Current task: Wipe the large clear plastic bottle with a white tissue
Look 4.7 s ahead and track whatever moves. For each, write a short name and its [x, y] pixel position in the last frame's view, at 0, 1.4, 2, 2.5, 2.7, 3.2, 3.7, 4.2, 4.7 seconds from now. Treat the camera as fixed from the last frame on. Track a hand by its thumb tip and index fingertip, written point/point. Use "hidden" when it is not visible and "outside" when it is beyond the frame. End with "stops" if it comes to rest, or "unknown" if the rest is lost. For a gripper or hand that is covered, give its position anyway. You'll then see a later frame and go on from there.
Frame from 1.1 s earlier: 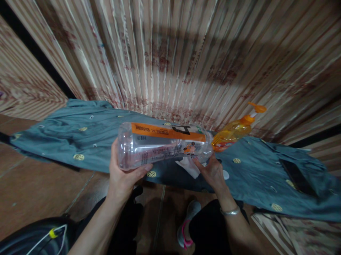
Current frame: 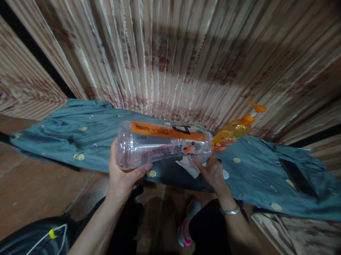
large clear plastic bottle with orange label: [162, 144] [160, 144] [156, 145] [156, 146] [155, 147] [153, 147] stops
left hand: [150, 163]/[129, 136] [152, 161]/[128, 133] [143, 160]/[125, 136] [145, 159]/[127, 135] [143, 159]/[126, 135] [140, 158]/[123, 135] [139, 158]/[123, 135] [139, 156]/[123, 134] [140, 158]/[121, 132]

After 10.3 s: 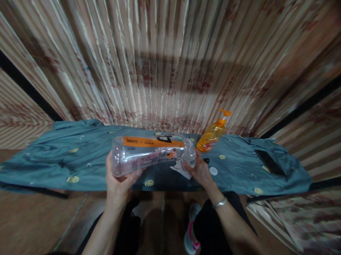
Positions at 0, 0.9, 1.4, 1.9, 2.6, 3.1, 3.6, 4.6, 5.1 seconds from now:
large clear plastic bottle with orange label: [152, 154] [153, 155] [149, 159] [148, 160] [149, 159] [148, 156] [148, 155] [148, 150] [149, 150]
left hand: [143, 168]/[120, 148] [142, 167]/[121, 148] [136, 167]/[119, 152] [136, 169]/[116, 152] [138, 167]/[118, 153] [140, 165]/[119, 148] [139, 164]/[122, 149] [141, 164]/[125, 146] [143, 164]/[123, 145]

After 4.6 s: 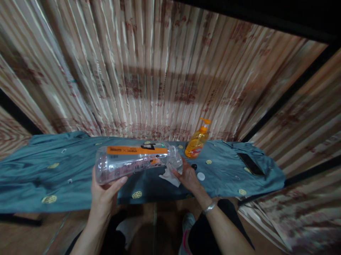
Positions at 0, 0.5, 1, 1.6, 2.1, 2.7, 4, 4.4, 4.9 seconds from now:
left hand: [127, 175]/[111, 158] [128, 175]/[109, 157] [130, 173]/[116, 160] [132, 174]/[118, 163] [132, 173]/[120, 172] [132, 173]/[121, 165] [131, 173]/[118, 157] [137, 173]/[124, 157] [134, 175]/[122, 160]

